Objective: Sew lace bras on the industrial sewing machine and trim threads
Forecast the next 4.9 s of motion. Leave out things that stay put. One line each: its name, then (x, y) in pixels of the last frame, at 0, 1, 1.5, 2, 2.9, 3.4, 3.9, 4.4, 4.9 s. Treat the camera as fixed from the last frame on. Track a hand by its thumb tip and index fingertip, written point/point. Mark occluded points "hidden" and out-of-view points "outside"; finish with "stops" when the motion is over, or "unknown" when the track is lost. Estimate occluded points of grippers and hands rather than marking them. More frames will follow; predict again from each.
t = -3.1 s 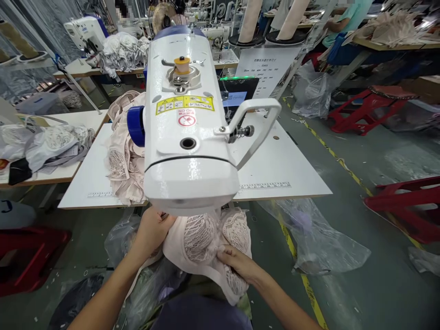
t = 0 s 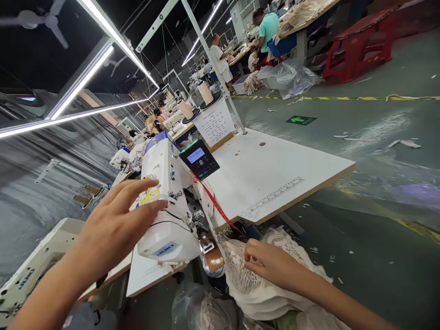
thread snips on a red cord: hidden hidden (236, 235) (310, 228) (289, 301) (220, 293) (237, 282) (240, 278) (230, 263)
right hand: (245, 263)/(249, 268) (203, 229)/(209, 241) (241, 239)/(247, 243) (309, 206)/(305, 209) (262, 277)/(250, 261) (218, 276)/(218, 303) (235, 271)/(231, 286) (232, 271)/(236, 283) (217, 262)/(217, 259)

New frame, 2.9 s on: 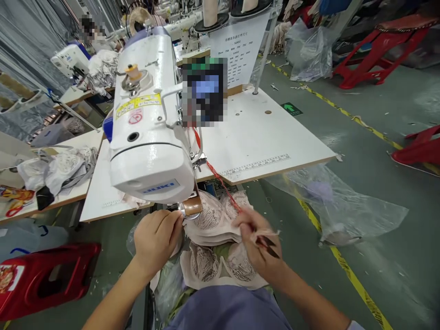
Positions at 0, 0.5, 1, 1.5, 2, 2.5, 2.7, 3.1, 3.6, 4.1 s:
thread snips on a red cord: (267, 245) (197, 233) (215, 225) (219, 223) (211, 209) (197, 205) (225, 241) (231, 223) (210, 223) hidden
left hand: (178, 216)/(180, 215) (184, 220)/(185, 219) (173, 203)/(171, 211) (176, 199)/(172, 214) (177, 198)/(176, 206) (180, 205)/(178, 206) (195, 231)/(203, 223) (187, 211)/(189, 213) (192, 214)/(193, 220) (183, 201)/(183, 215)
right hand: (240, 224)/(229, 210) (198, 219)/(188, 238) (216, 217)/(203, 226) (212, 216)/(208, 224) (197, 207)/(196, 204) (191, 202)/(190, 207) (218, 251)/(225, 255) (229, 209)/(221, 222) (212, 208)/(207, 222) (258, 209)/(257, 204)

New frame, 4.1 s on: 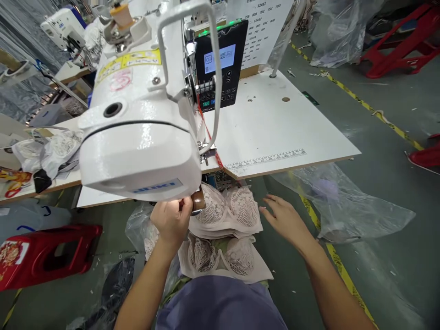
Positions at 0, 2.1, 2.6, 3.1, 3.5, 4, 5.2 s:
pale pink lace bra: (223, 258) hidden hidden (210, 249) (205, 233) (203, 226) (219, 238)
right hand: (262, 206)/(261, 200) (213, 82)/(223, 70) (226, 87)/(237, 74) (206, 251)/(216, 247) (200, 199)/(209, 206) (195, 193)/(198, 191) (238, 253)/(240, 266)

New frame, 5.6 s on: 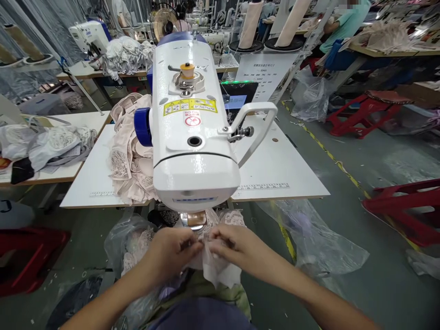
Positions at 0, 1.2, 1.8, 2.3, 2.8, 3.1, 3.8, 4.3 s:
pale pink lace bra: (217, 261) (201, 236) (203, 234) (207, 241) (203, 271) (204, 267) (202, 260) (205, 244)
left hand: (198, 244)/(188, 254) (176, 195)/(174, 201) (176, 200)/(170, 207) (177, 221)/(174, 230) (204, 263)/(210, 236) (189, 250)/(190, 255) (192, 236)/(187, 246) (180, 210)/(180, 216)
right hand: (212, 245)/(211, 247) (218, 208)/(207, 201) (224, 220)/(215, 211) (235, 224)/(228, 221) (195, 252)/(192, 252) (197, 252)/(194, 247) (199, 237)/(206, 240) (197, 210)/(204, 212)

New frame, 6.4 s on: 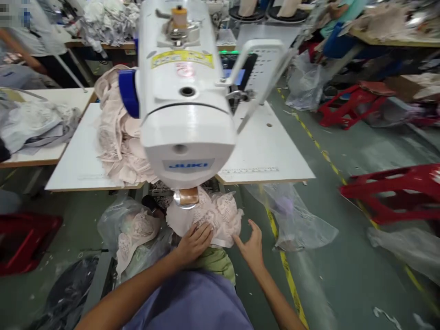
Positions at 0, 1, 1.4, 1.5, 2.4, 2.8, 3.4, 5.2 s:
pale pink lace bra: (136, 237) (138, 235) (126, 247) (131, 252) (203, 257) (196, 223) (197, 219) hidden
left hand: (208, 240)/(214, 234) (130, 235)/(128, 235) (135, 255)/(132, 270) (148, 263)/(142, 279) (204, 232)/(188, 245) (177, 192)/(174, 203) (172, 189)/(172, 197) unknown
right hand: (234, 235)/(244, 223) (211, 232)/(212, 217) (158, 271)/(153, 241) (153, 277)/(150, 250) (205, 231)/(206, 231) (195, 191)/(201, 200) (200, 199)/(194, 188) (259, 67)/(238, 67)

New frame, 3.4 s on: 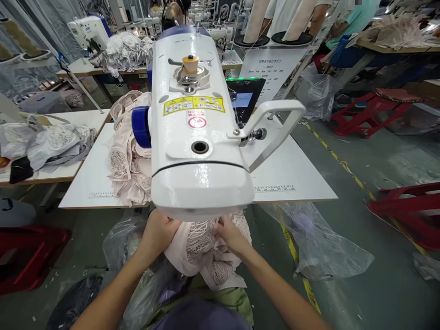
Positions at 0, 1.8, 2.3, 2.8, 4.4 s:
pale pink lace bra: (206, 249) hidden hidden (238, 314) (238, 314)
right hand: (208, 225)/(202, 209) (276, 130)/(252, 127) (274, 208)/(252, 213) unknown

